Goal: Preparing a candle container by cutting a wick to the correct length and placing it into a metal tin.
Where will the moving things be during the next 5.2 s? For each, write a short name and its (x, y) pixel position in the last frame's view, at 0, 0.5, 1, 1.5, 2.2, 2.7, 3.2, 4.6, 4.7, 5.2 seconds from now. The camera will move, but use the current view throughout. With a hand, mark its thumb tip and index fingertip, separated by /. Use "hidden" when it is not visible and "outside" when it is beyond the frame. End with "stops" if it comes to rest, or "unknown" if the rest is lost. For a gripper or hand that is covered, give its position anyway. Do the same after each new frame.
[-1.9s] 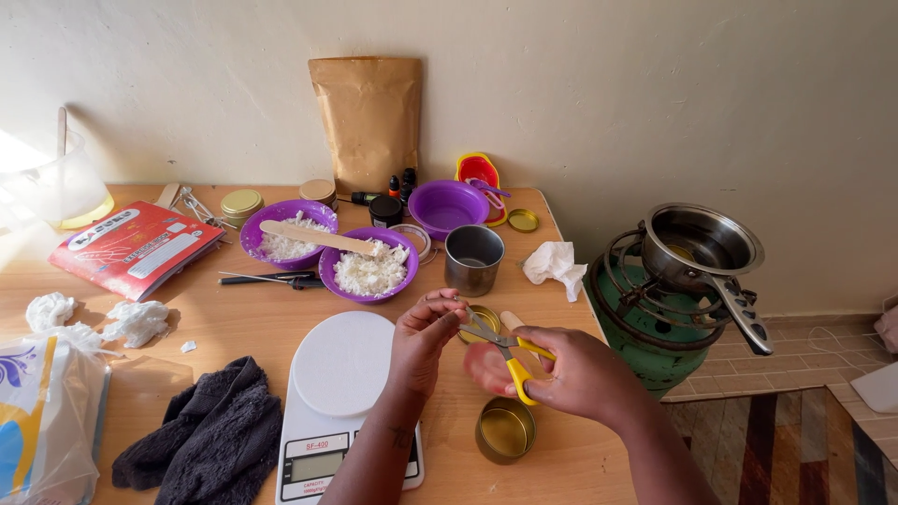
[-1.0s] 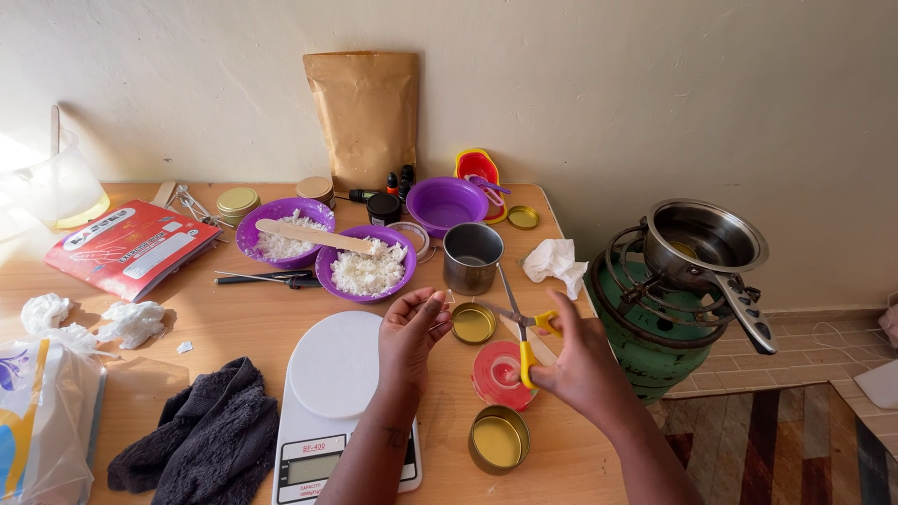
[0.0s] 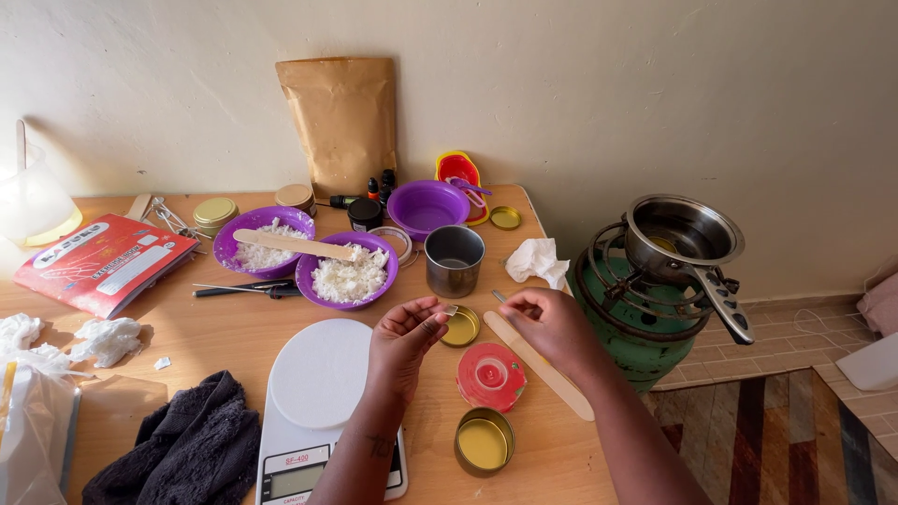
red roll of double-sided tape: (491, 376) (491, 376) (491, 376) (491, 374) (474, 346) (243, 302) (195, 348) stops
open gold candle tin: (484, 440) (484, 440) (484, 440) (484, 440) (484, 440) (484, 440) (484, 440) (463, 329) (464, 332) (472, 343)
small piece of clear tape: (450, 310) (469, 322) (554, 288) (509, 331) (506, 319) (494, 321) (494, 315) (481, 319) (476, 324) hidden
left hand: (446, 316)/(436, 299) (468, 336)/(455, 314) (459, 336)/(451, 328) (485, 376)/(455, 362) (466, 344)/(441, 351) (244, 299)/(199, 319) (300, 321)/(286, 290) (467, 358)/(460, 296) (470, 359)/(465, 299) (470, 369)/(478, 309)
right hand: (503, 313)/(501, 308) (478, 324)/(473, 321) (561, 277)/(560, 275) (513, 336)/(512, 345) (523, 298)/(521, 306) (508, 307)/(502, 312) (499, 315)/(496, 310) (483, 332)/(486, 313) (479, 337)/(477, 321) (474, 347)/(472, 332)

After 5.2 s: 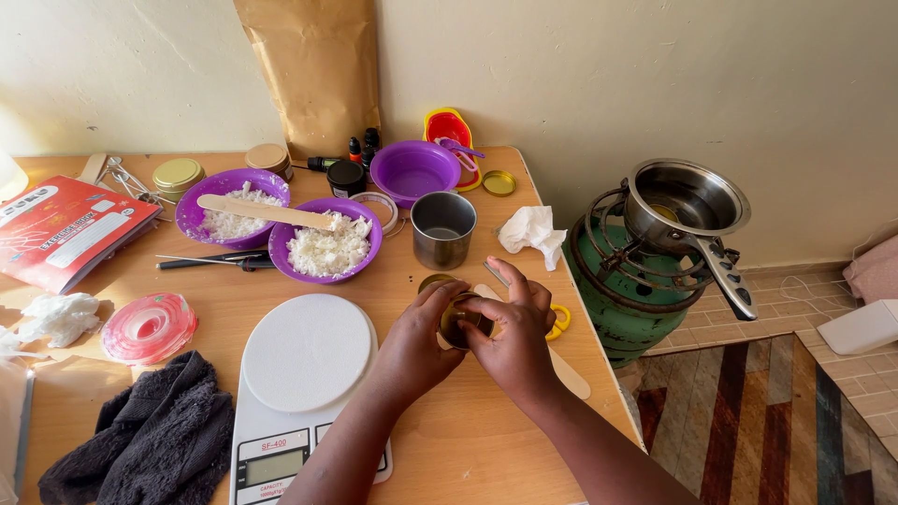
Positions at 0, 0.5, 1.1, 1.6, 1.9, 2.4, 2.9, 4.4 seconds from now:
right hand: (463, 325)/(461, 309) (462, 328)/(459, 312) (458, 328)/(458, 317) (460, 330)/(461, 322) (460, 332)/(462, 323) (464, 313)/(481, 279) (460, 321)/(464, 297) (470, 313)/(464, 297)

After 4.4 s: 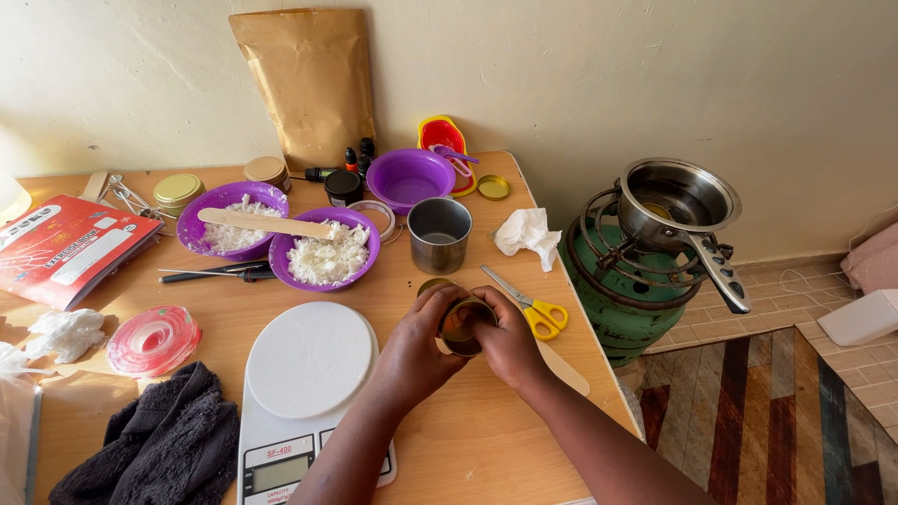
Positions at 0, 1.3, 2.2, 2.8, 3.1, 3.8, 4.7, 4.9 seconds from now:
right hand: (468, 316)/(462, 301) (466, 311)/(456, 292) (466, 318)/(456, 297) (458, 331)/(456, 298) (459, 329)/(457, 298) (463, 327)/(461, 282) (461, 333)/(462, 333) (460, 332)/(461, 336)

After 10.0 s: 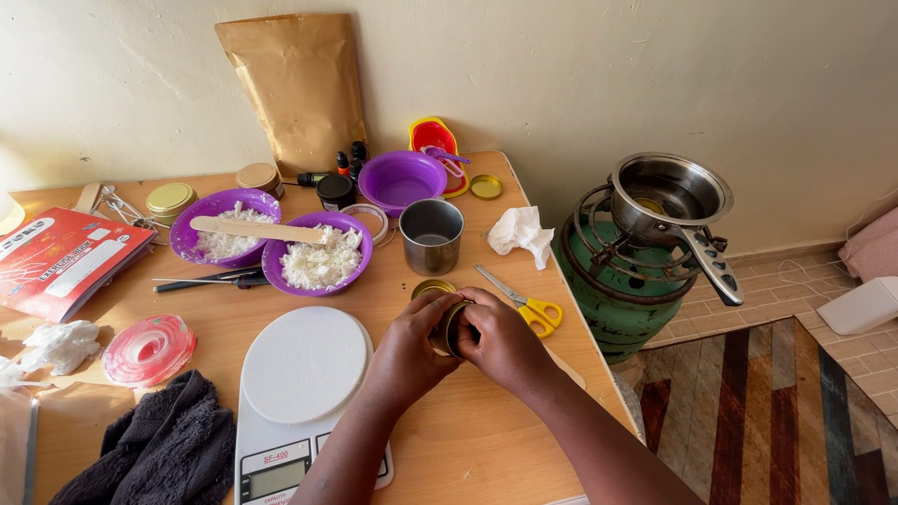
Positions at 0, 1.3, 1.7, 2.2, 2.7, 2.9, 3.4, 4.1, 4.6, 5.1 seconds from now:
open gold candle tin: (449, 328) (410, 301) (466, 355) stops
red exercise book: (63, 261) (63, 261) (63, 261) (63, 261) (63, 261) (63, 261) (29, 258) (47, 245) outside outside
left hand: (459, 357)/(464, 295) (456, 332)/(400, 269) (479, 399)/(462, 324) (444, 315)/(435, 310) (53, 343)/(55, 350) (77, 359)/(73, 357) (55, 299)/(60, 310) (95, 291)/(75, 284) (4, 298)/(1, 295) (15, 294)/(14, 292)
right hand: (463, 328)/(467, 333) (489, 295)/(478, 289) (488, 290)/(493, 275) (450, 318)/(454, 298) (456, 319)/(447, 313) (455, 323)/(450, 312) (408, 323)/(401, 313) (140, 316)/(132, 322) (114, 315)/(117, 320) (133, 252)/(140, 247)

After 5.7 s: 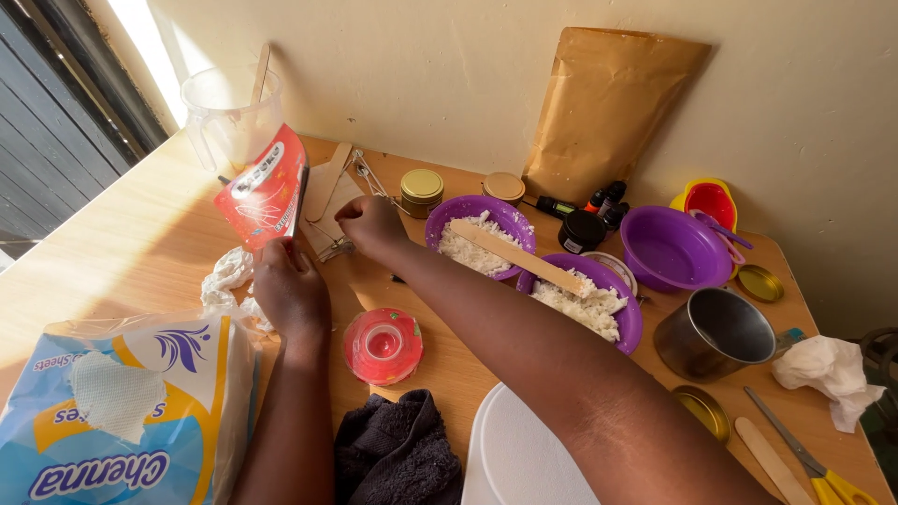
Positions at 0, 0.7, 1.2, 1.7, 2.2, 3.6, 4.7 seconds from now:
open gold candle tin: outside outside outside outside outside outside (747, 440)
red exercise book: (264, 191) (279, 240) (426, 252) stops
white candle wick: (334, 194) (441, 241) (772, 378) (812, 411) (841, 439) (825, 485) outside
left hand: (291, 249)/(291, 249) (309, 280)/(299, 264) (503, 289)/(492, 264) (806, 471)/(770, 436) (831, 485)/(801, 471) (804, 497)/(779, 439) outside/(854, 440)
right hand: (341, 220)/(336, 216) (454, 263)/(450, 266) (788, 414)/(759, 402) (785, 430)/(780, 427) (824, 452)/(816, 451) (809, 491)/(800, 476) (897, 502)/outside

